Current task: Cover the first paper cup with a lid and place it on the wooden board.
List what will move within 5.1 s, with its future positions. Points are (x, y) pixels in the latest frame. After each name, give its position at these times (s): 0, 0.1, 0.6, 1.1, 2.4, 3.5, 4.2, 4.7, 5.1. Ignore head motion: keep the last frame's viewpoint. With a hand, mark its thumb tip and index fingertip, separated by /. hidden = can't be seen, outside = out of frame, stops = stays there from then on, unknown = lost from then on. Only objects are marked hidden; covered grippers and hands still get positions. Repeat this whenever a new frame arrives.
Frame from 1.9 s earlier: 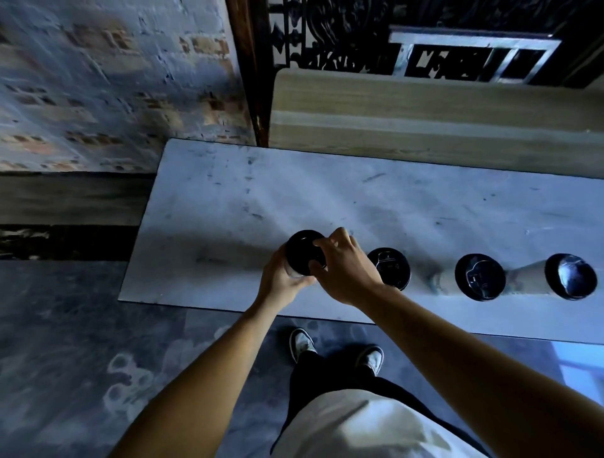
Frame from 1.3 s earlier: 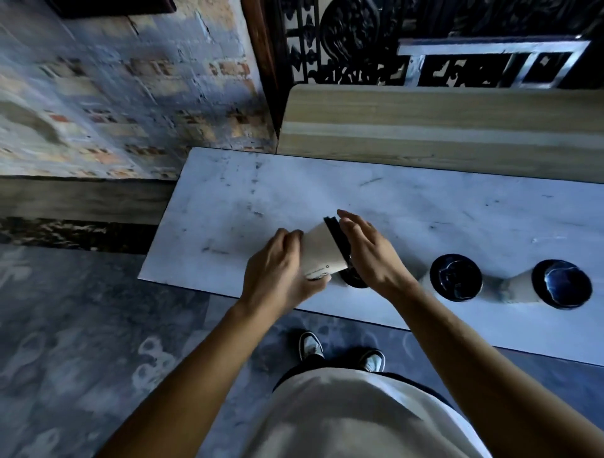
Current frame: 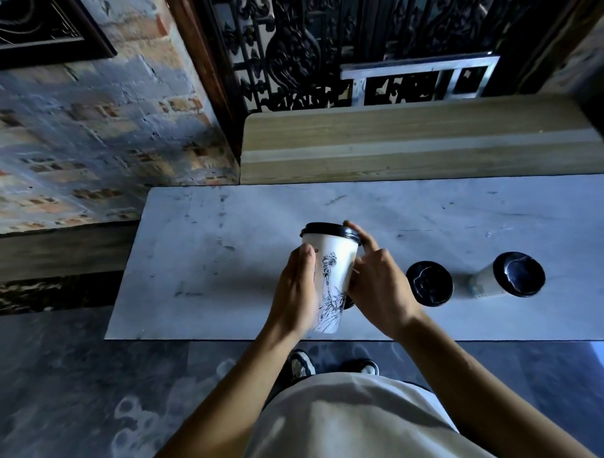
white paper cup with black lid: (328, 277) (329, 279) (331, 281) (334, 272) (336, 253) (339, 243) (336, 231) (338, 231) (340, 221)
left hand: (307, 247)/(327, 256) (305, 251)/(325, 254) (307, 254)/(317, 285) (310, 263)/(310, 250) (317, 258)/(308, 241) (326, 258)/(310, 235) (316, 250)/(308, 233) (311, 252)/(314, 239) (327, 245)/(316, 231)
right hand: (353, 257)/(339, 229) (351, 263)/(341, 227) (352, 262)/(346, 228) (351, 250)/(342, 228) (363, 254)/(356, 227) (360, 247)/(353, 224) (362, 237)/(352, 214) (359, 242)/(349, 218) (363, 242)/(359, 207)

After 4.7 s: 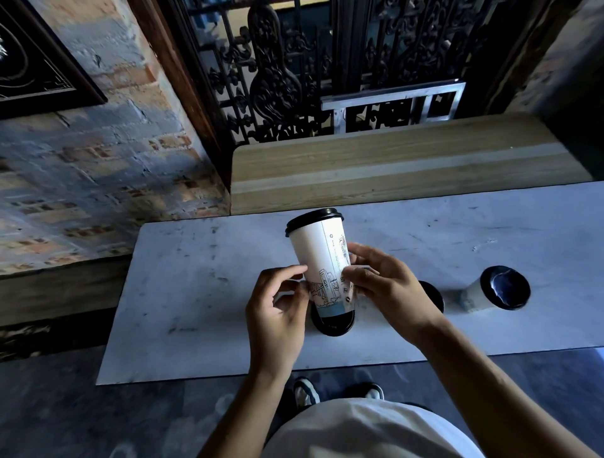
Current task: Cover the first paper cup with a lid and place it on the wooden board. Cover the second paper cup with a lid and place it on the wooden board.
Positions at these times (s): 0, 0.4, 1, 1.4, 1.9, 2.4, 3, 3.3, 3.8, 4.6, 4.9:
white paper cup with black lid: (324, 263) (325, 253) (328, 238) (292, 217) (238, 168) stops
white paper cup with black lid: (333, 321) (333, 321) (333, 321) (333, 321) (333, 321) (333, 321) (333, 321) (333, 321) (344, 305) (359, 274) (353, 251)
left hand: (301, 283)/(303, 270) (314, 277)/(304, 263) (315, 269)/(303, 243) (288, 250)/(270, 224) (235, 192)/(230, 181) (236, 196)/(236, 181) (248, 246)/(259, 229) (291, 315)/(300, 283) (349, 329)/(342, 294) (348, 304)/(337, 259) (374, 265)/(342, 242)
right hand: (345, 271)/(335, 248) (349, 271)/(344, 237) (344, 263)/(341, 233) (301, 247)/(299, 220) (246, 186)/(249, 171) (249, 191)/(250, 177) (288, 212)/(290, 201) (330, 274)/(330, 263) (369, 294)/(360, 274) (381, 237)/(355, 231) (388, 217)/(359, 222)

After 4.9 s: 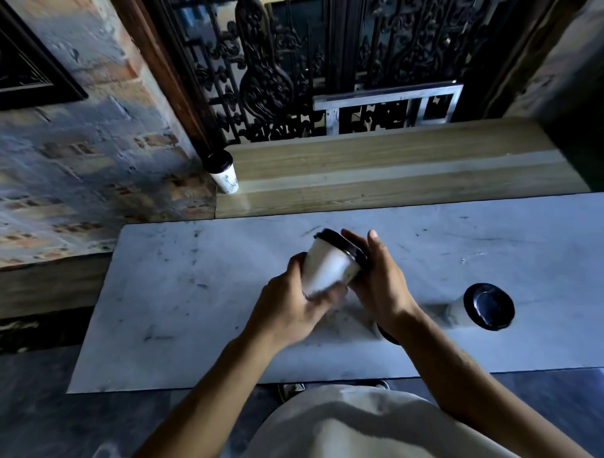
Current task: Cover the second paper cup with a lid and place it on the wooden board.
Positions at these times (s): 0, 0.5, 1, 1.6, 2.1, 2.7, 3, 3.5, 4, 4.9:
white paper cup with black lid: (327, 267) (322, 273) (338, 273) (341, 264) (339, 258) (343, 250) (345, 256) (343, 247) stops
left hand: (344, 287)/(315, 259) (309, 255)/(325, 271) (310, 262)/(315, 254) (331, 268)/(316, 245) (313, 265)/(318, 255) (325, 260)/(322, 243) (320, 265)/(325, 248) (327, 256)/(318, 242) (322, 256)/(320, 247) (328, 256)/(334, 250)
right hand: (364, 234)/(335, 237) (339, 267)/(325, 238) (340, 258)/(330, 259) (366, 261)/(354, 239) (354, 261)/(346, 243) (356, 255)/(357, 230) (350, 263)/(346, 240) (360, 260)/(356, 233) (357, 263)/(361, 234) (366, 264)/(361, 229)

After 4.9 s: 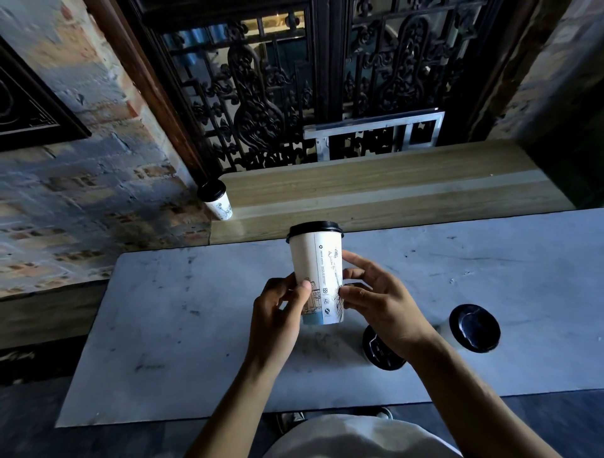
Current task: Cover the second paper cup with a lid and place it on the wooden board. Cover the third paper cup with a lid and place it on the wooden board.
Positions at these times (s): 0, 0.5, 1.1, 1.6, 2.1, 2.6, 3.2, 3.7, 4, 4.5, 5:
white paper cup with black lid: (319, 273) (316, 274) (289, 230) (273, 189) (269, 193) stops
white paper cup with black lid: (381, 348) (381, 348) (381, 348) (381, 348) (381, 348) (381, 348) (390, 341) (392, 339) (399, 334) (401, 310) (411, 299)
left hand: (304, 283)/(312, 277) (298, 291)/(298, 280) (272, 252)/(276, 236) (263, 209)/(265, 194) (263, 229)/(261, 216) (301, 304)/(307, 286) (402, 367)/(380, 330) (398, 368)/(370, 329) (402, 362)/(376, 323) (418, 294)/(395, 297) (396, 272)/(415, 302)
right hand: (341, 290)/(338, 255) (332, 292)/(324, 273) (298, 248)/(298, 231) (284, 207)/(280, 194) (285, 218)/(293, 197) (354, 255)/(346, 243) (409, 351)/(398, 333) (409, 307)/(390, 309) (410, 297)/(388, 299) (440, 268)/(412, 270) (434, 288)/(404, 290)

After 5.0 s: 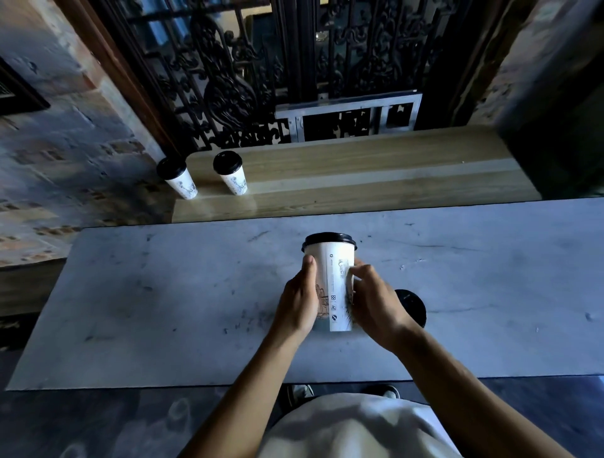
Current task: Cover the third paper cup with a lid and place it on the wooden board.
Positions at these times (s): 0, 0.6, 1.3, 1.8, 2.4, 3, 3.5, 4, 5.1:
white paper cup with black lid: (331, 281) (358, 267) (357, 253) (352, 246) (356, 247) (353, 240) (355, 235) (353, 235) (327, 204)
left hand: (310, 254)/(333, 284) (326, 267)/(336, 250) (331, 255)/(336, 236) (341, 251)/(331, 237) (334, 250)/(331, 227) (341, 249)/(329, 228) (345, 249)/(331, 232) (337, 251)/(331, 235) (321, 225)/(311, 210)
right hand: (350, 271)/(328, 272) (361, 252)/(350, 256) (369, 255)/(355, 240) (371, 253)/(361, 229) (363, 253)/(357, 234) (370, 253)/(365, 228) (372, 249)/(370, 222) (370, 259)/(369, 226) (334, 226)/(336, 205)

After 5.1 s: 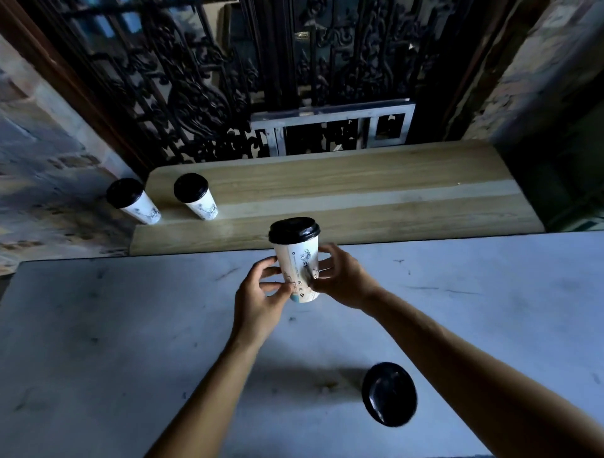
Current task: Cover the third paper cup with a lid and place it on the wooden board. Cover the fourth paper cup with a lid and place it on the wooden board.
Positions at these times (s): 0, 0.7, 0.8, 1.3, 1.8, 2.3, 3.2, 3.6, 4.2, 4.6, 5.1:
white paper cup with black lid: (298, 260) (270, 188) (270, 187) (271, 188) stops
white paper cup with black lid: (387, 392) (387, 392) (387, 392) (387, 392) (387, 392) (382, 390) (449, 394) (450, 383) (441, 369) (434, 368) (426, 360)
left hand: (290, 285)/(280, 263) (260, 220)/(261, 198) (261, 222)/(261, 197) (264, 229)/(261, 205) (265, 286)/(284, 271) (387, 425)/(366, 362) (434, 425)/(418, 376) (437, 408)/(416, 353) (416, 328)/(423, 326) (421, 353)/(401, 332) (406, 360)/(406, 327)
right hand: (307, 282)/(312, 253) (282, 213)/(282, 194) (280, 211)/(281, 195) (282, 215)/(284, 199) (332, 248)/(329, 230) (394, 393)/(389, 359) (455, 350)/(433, 349) (463, 343)/(428, 331) (471, 341)/(444, 294) (455, 326)/(422, 299) (443, 327)/(428, 302)

